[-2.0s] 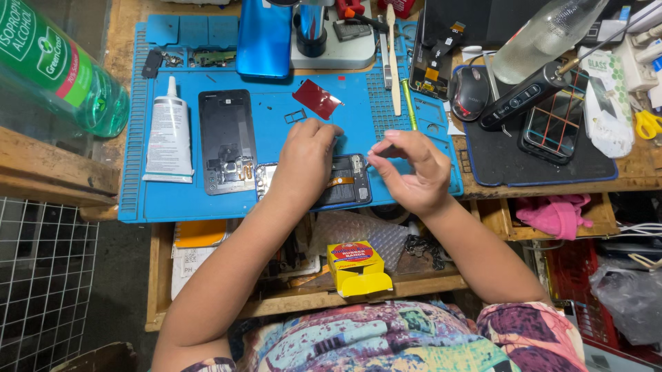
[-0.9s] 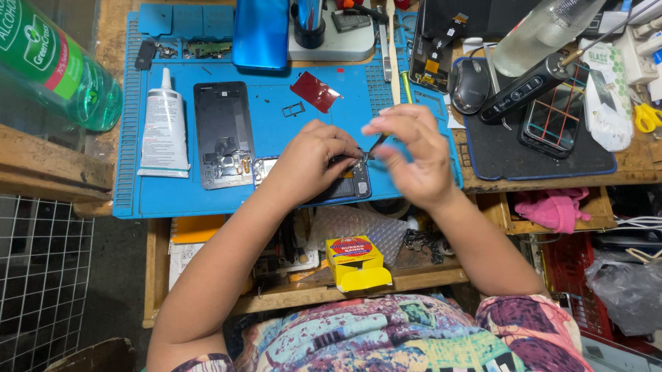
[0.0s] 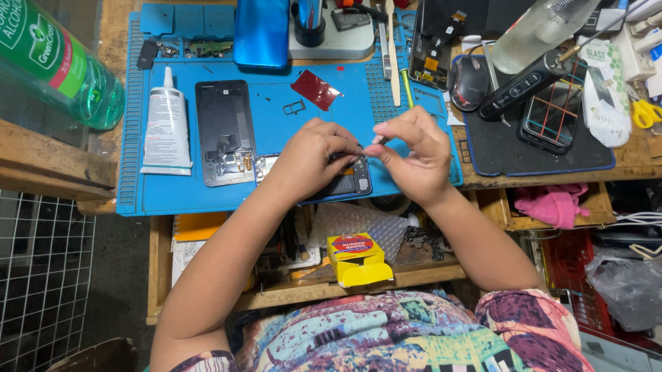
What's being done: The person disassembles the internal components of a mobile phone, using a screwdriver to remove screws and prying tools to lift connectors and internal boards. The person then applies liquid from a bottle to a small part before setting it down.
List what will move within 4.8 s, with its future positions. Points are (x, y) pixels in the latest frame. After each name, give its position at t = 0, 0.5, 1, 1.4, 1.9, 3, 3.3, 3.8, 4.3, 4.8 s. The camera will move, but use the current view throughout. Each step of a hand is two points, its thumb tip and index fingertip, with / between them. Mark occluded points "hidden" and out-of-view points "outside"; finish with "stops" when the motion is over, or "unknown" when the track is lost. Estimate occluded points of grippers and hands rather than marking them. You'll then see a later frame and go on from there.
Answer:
black precision screwdriver with yellow cap: (382, 142) (378, 141) (381, 142) (385, 136) (395, 136) (377, 148) (375, 146) (373, 144) (379, 143) (374, 147)
left hand: (355, 162)/(358, 153) (354, 162)/(359, 154) (354, 163)/(359, 153) (353, 163)/(358, 155) (356, 160)/(353, 152) (322, 136)/(333, 117) (329, 143)/(340, 135) (350, 172)/(354, 159) (342, 166)/(360, 147) (348, 167)/(355, 155)
right hand: (364, 145)/(375, 123) (378, 147)/(376, 121) (370, 152)/(375, 125) (373, 146)/(390, 107) (380, 145)/(415, 112) (358, 160)/(374, 133) (361, 156)/(353, 145) (369, 155)/(377, 125) (374, 140)/(381, 118) (371, 146)/(370, 125)

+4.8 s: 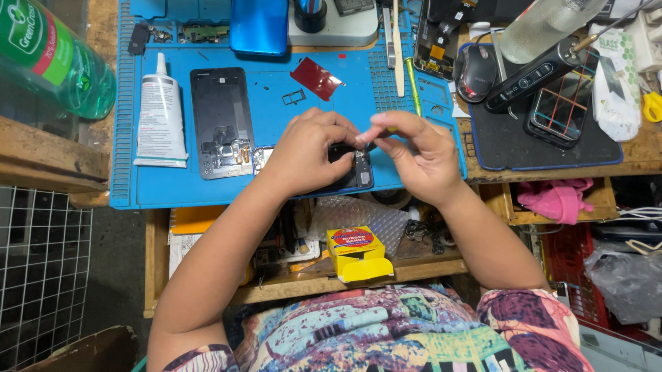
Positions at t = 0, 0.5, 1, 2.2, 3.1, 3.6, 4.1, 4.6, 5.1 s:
black precision screwdriver with yellow cap: (378, 139) (376, 138) (387, 140) (403, 128) (391, 139) (380, 159) stops
left hand: (349, 160)/(357, 146) (351, 160)/(358, 148) (351, 160)/(357, 150) (352, 160)/(361, 149) (336, 125)/(337, 118) (342, 130)/(348, 126) (343, 132)/(343, 129) stops
right hand: (374, 139)/(373, 116) (366, 163)/(377, 124) (371, 144)/(381, 123) (390, 139)/(414, 104) (377, 148)/(390, 114) (363, 171)/(376, 148) (368, 166)/(368, 157) (376, 164)/(368, 160) (374, 163)/(371, 143)

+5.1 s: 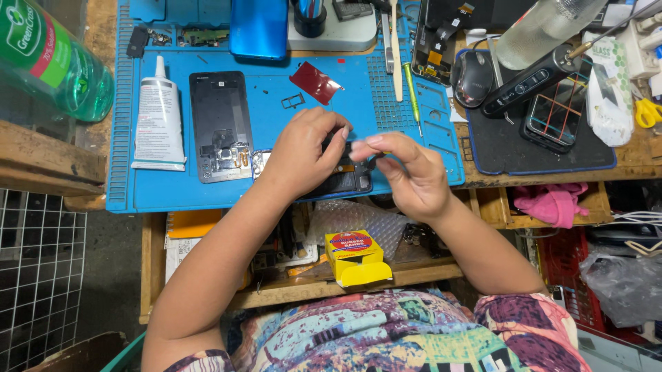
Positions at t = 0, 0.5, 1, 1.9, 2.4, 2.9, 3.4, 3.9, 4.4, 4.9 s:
black precision screwdriver with yellow cap: (379, 155) (378, 144) (384, 156) (383, 156) (390, 150) (397, 145) (401, 151) (391, 154) (387, 158) (387, 158)
left hand: (344, 134)/(344, 131) (345, 133)/(344, 131) (343, 133)/(344, 130) (350, 139)/(350, 131) (357, 178)/(359, 167) (357, 178)/(361, 166) (350, 134)/(347, 129) (326, 127)/(335, 115) stops
right hand: (375, 162)/(372, 142) (374, 156)/(373, 130) (372, 174)/(389, 141) (376, 170)/(385, 139) (382, 158)/(384, 129) (386, 156)/(403, 122) (390, 162)/(407, 122) (381, 165)/(392, 130) (375, 171)/(387, 136) (375, 170)/(388, 136)

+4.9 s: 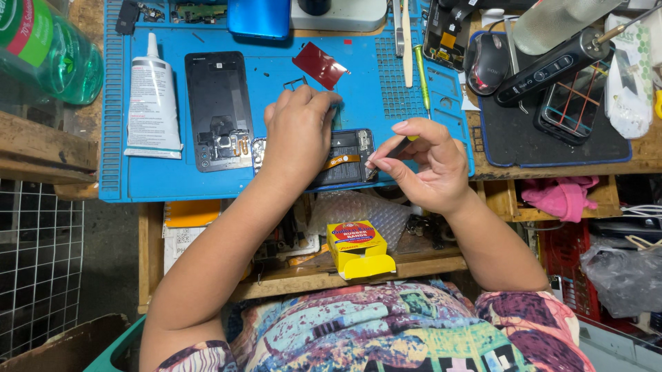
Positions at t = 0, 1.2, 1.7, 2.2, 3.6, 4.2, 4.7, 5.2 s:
black precision screwdriver with yellow cap: (395, 151) hidden hidden hidden (375, 171) (376, 171) hidden hidden
left hand: (332, 113)/(338, 101) (330, 113)/(337, 100) (331, 113)/(338, 101) (353, 168)/(362, 140) (346, 191)/(355, 166) stops
right hand: (382, 162)/(398, 127) (377, 190)/(369, 188) (384, 186)/(375, 188) (364, 195)/(374, 179) (375, 179)/(379, 161) (384, 168)/(381, 159) (378, 185)/(368, 178) (382, 188)/(375, 187)

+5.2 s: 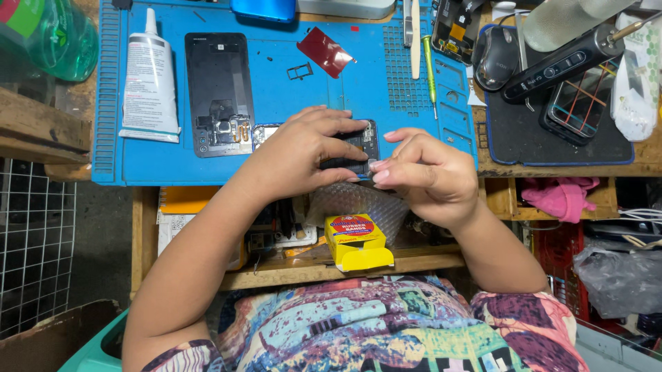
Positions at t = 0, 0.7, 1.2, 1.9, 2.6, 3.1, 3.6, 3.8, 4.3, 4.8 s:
black precision screwdriver with yellow cap: hidden (382, 164) (385, 162) (388, 168) (390, 166) (397, 155) (412, 154) (412, 161) (441, 137) (438, 108)
left hand: (352, 181)/(361, 158) (350, 180)/(361, 157) (352, 180)/(363, 156) (353, 182)/(364, 158) (354, 181)/(364, 165) (351, 178)/(364, 164) (357, 177)/(366, 158) (356, 159)/(355, 148) (328, 114)/(339, 91) (359, 157)/(345, 113)
right hand: (390, 178)/(384, 177) (387, 177)/(386, 162) (387, 168)/(389, 157) (380, 169)/(390, 156) (378, 181)/(385, 151) (379, 166)/(388, 134) (393, 163)/(422, 137) (397, 168)/(435, 152) (423, 143)/(466, 120) (421, 118)/(441, 70)

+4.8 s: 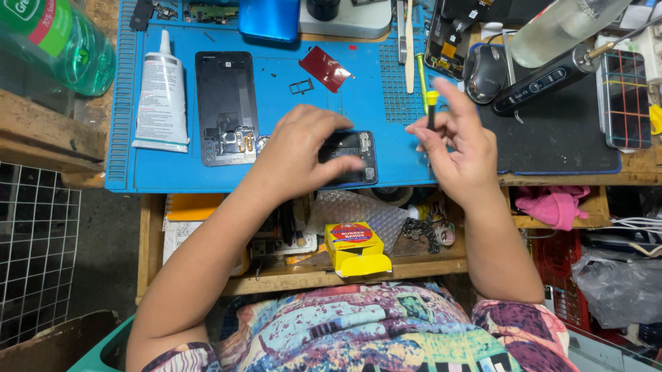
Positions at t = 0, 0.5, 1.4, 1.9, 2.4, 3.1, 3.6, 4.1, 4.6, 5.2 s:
black precision screwdriver with yellow cap: (430, 122) (424, 127) (414, 135) stops
left hand: (358, 168)/(345, 127) (349, 195)/(340, 122) (348, 192)/(338, 124) (349, 193)/(337, 130) (350, 193)/(342, 123) (348, 193)/(341, 125) (350, 193)/(344, 128) (353, 192)/(346, 127) (354, 192)/(348, 127) (348, 195)/(344, 127)
right hand: (416, 132)/(433, 88) (401, 138)/(381, 124) (379, 143)/(367, 141) (371, 146)/(366, 145) (398, 132)/(379, 131) outside/(476, 360) outside/(460, 371) outside outside outside

